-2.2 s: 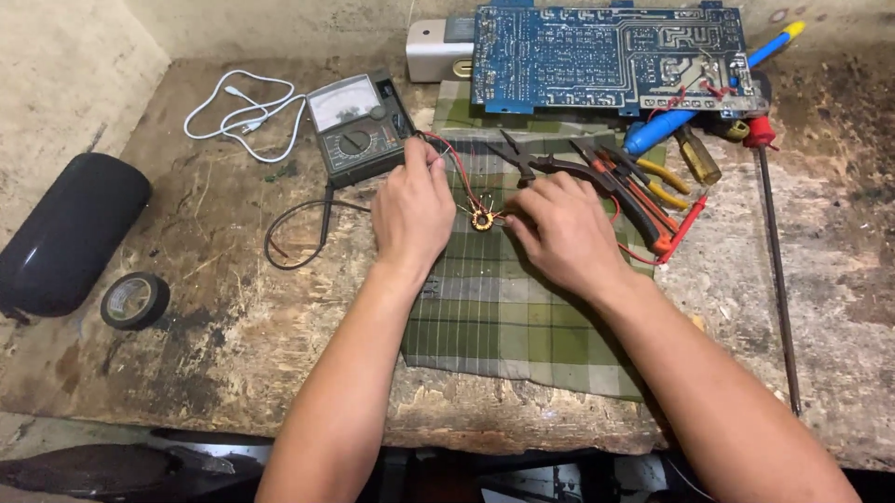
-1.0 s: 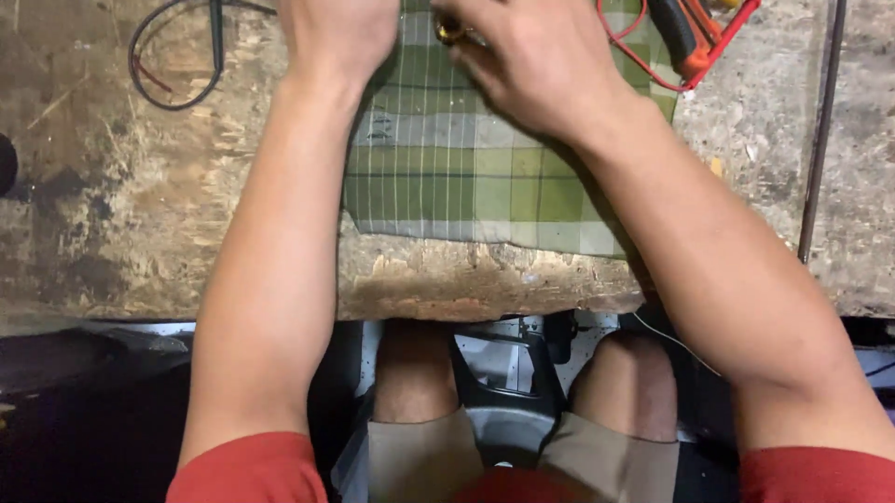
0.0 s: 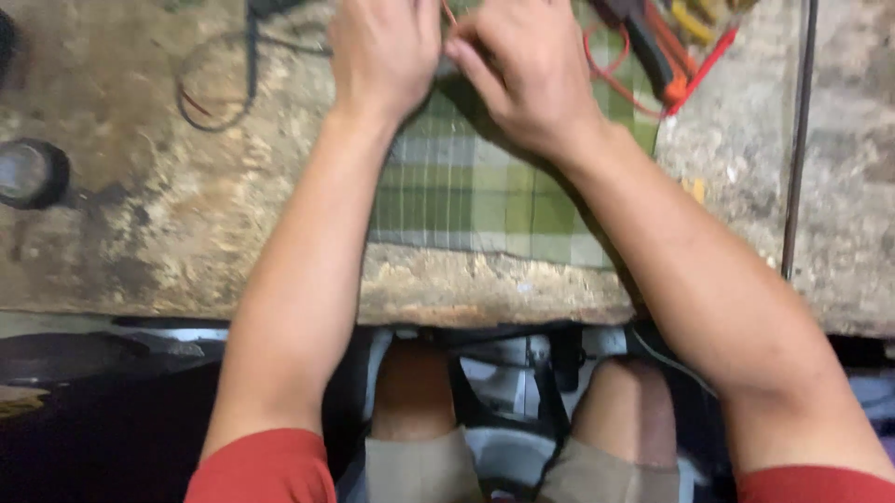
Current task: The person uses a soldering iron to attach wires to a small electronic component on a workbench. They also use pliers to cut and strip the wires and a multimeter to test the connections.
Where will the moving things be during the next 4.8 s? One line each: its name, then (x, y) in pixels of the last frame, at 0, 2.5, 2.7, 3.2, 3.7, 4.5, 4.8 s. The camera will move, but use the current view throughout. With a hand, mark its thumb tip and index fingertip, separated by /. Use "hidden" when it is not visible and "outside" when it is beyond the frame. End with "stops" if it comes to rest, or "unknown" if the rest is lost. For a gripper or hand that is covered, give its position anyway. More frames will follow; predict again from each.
orange soldering iron: hidden outside outside (632, 2) (632, 5) outside (640, 9)
right hand: (451, 39)/(463, 45) outside outside outside outside outside outside

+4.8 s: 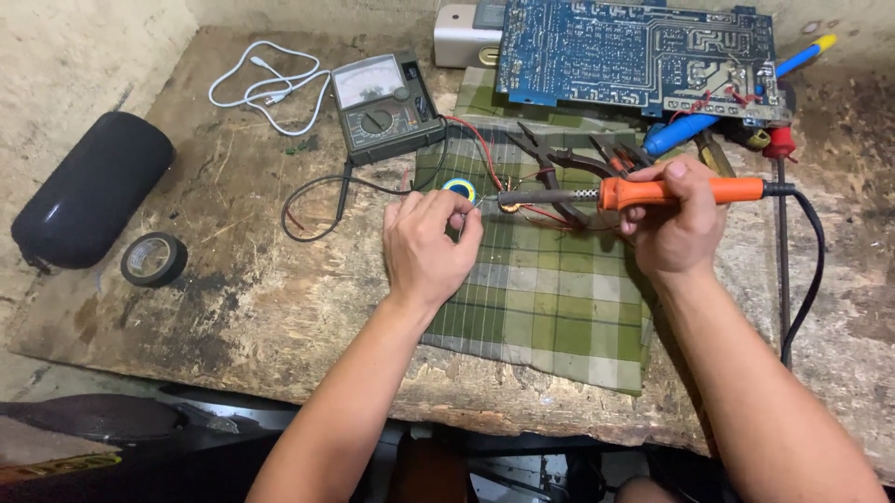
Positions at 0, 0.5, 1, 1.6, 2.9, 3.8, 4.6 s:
orange soldering iron: (638, 193) (639, 193) (638, 193) (638, 193) outside outside hidden
yellow-handled cutting pliers: (676, 178) (676, 178) (676, 178) (676, 178) (676, 178) (676, 178) (559, 117)
left hand: (475, 212)/(469, 220) (475, 214)/(470, 220) (478, 214)/(473, 220) (477, 213)/(471, 221) (450, 192)/(450, 195) (462, 190)/(461, 193) (472, 128)/(473, 121)
right hand: (681, 166)/(642, 174) (682, 169)/(641, 177) (679, 170)/(639, 178) (678, 168)/(638, 175) outside outside (581, 113)/(570, 140)

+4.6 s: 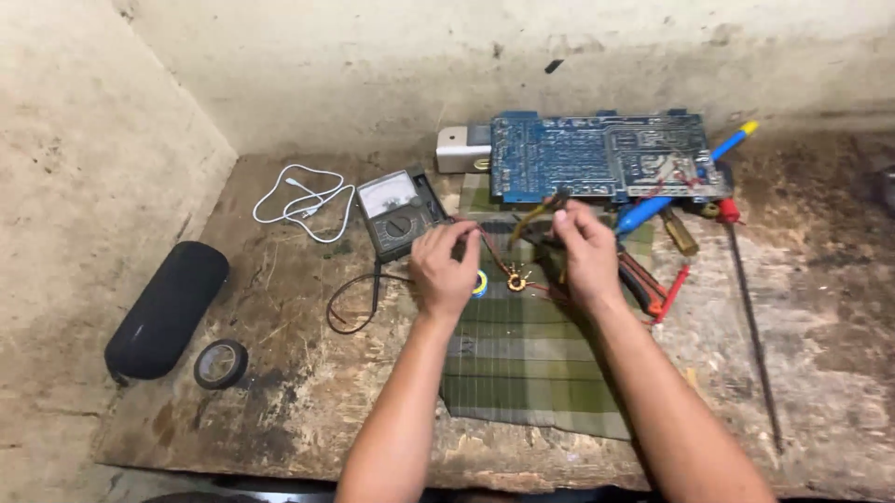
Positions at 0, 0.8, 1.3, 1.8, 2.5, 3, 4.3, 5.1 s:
yellow-handled cutting pliers: (543, 212) (541, 251) (538, 256) (532, 258) (530, 259) (531, 254) (685, 241) (685, 241)
left hand: (477, 232)/(477, 228) (487, 228)/(485, 227) (491, 235)/(491, 232) (493, 238)/(496, 234) (493, 240)/(495, 236) (492, 238)/(495, 235) (483, 253)/(482, 251) (483, 250)/(479, 249)
right hand: (559, 214)/(554, 233) (530, 255)/(516, 242) (525, 257)/(542, 276) (522, 262)/(541, 280) (522, 261)/(543, 279) (523, 257)/(544, 275) (513, 292)/(513, 266) (511, 283)/(511, 271)

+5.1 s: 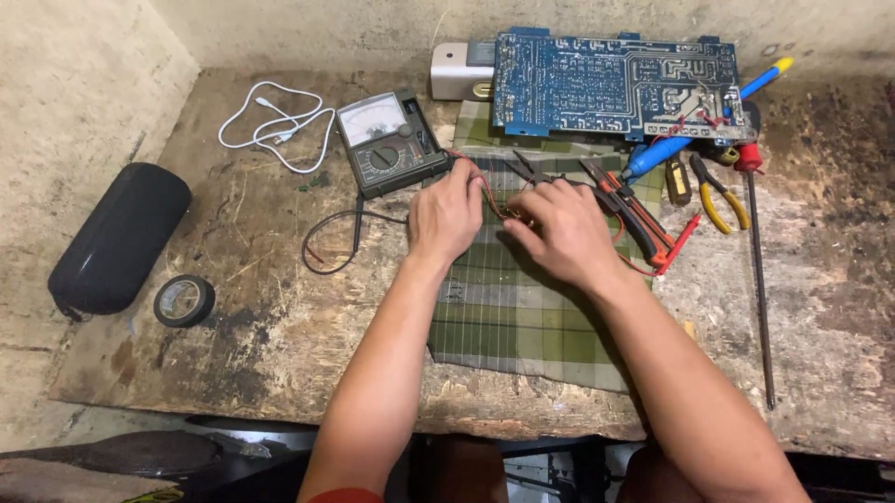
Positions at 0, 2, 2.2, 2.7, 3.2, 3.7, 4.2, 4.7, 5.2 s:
orange soldering iron: hidden hidden (707, 202) (626, 240) stops
left hand: (482, 185)/(477, 184) (469, 165)/(471, 159) (473, 164)/(476, 157) (475, 164)/(477, 157) (476, 165)/(479, 157) (473, 164)/(476, 155) (476, 164)/(479, 156) (480, 166)/(481, 158) (484, 167)/(484, 159)
right hand: (510, 224)/(511, 211) (872, 166)/(851, 146) (730, 197)/(722, 193) (646, 236)/(634, 228) (641, 235)/(629, 230) stops

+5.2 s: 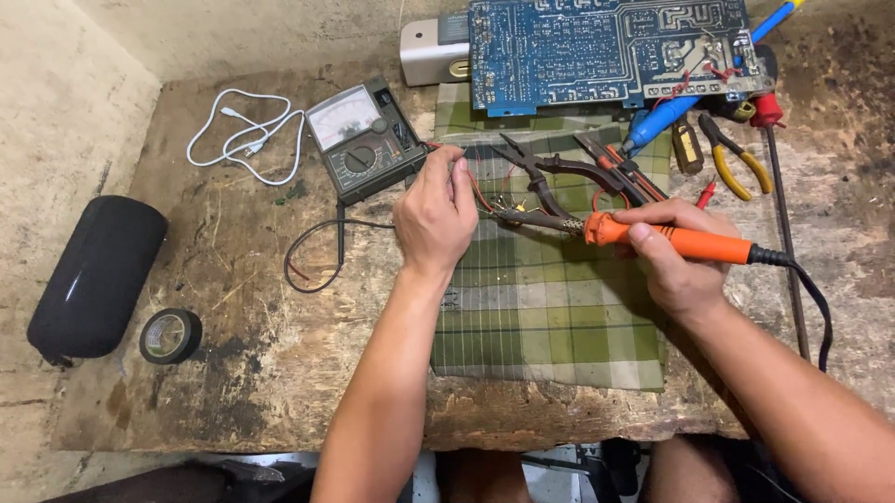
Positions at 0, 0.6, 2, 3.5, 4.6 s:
left hand: (457, 164)/(457, 155) (447, 158)/(450, 153) (481, 212)/(479, 210) stops

